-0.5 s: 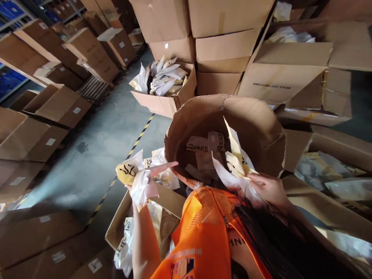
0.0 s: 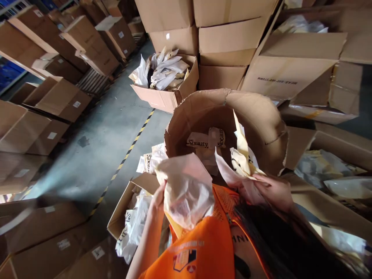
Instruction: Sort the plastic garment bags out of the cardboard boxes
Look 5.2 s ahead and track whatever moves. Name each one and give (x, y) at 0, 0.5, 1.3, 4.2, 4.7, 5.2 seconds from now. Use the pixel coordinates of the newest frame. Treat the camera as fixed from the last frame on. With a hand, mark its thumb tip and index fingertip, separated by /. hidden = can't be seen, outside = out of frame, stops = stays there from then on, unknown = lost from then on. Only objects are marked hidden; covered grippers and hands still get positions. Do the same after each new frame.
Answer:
white and yellow plastic garment bag: hidden (164, 164) (169, 157) (262, 160) (135, 177) outside
white and yellow garment bag with black lettering: (243, 159) (240, 159) (243, 158) hidden (228, 162) (212, 163)
white plastic garment bag with label: hidden hidden hidden hidden (217, 170) (202, 173)

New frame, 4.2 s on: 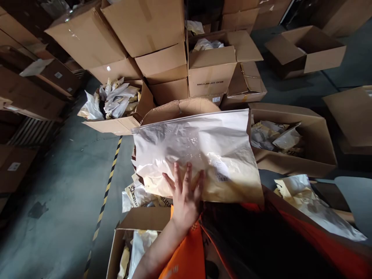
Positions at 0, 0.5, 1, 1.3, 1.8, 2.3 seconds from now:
white and yellow plastic garment bag: (198, 157) (97, 229) outside outside hidden hidden
white and yellow garment bag with black lettering: hidden (193, 164) (181, 171) (170, 178) (172, 182) (228, 145)
white plastic garment bag with label: hidden (188, 175) (177, 184) (164, 195) (152, 182) (146, 168)
left hand: (195, 189)/(205, 171) (103, 245)/(106, 241) unknown

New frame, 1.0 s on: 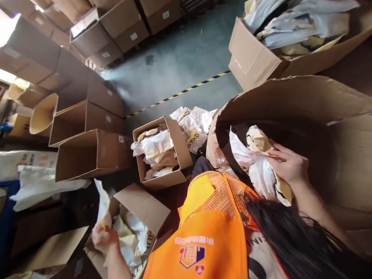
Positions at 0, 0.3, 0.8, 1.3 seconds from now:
white and yellow plastic garment bag: (155, 184) (131, 225) hidden hidden
white and yellow garment bag with black lettering: (266, 159) (261, 150) (289, 161) outside
white plastic garment bag with label: (244, 157) (235, 149) (258, 134) (263, 118)
right hand: (267, 153)/(265, 151) (267, 148)/(263, 147) (280, 173)/(288, 177) outside

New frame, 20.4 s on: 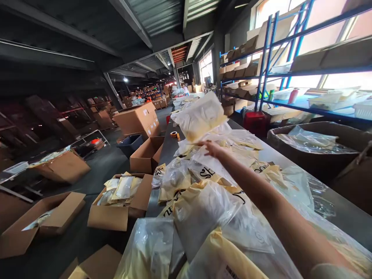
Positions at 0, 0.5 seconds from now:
white and yellow plastic garment bag: (201, 116) (239, 165)
right hand: (199, 142)/(202, 141) (269, 239)/(254, 225)

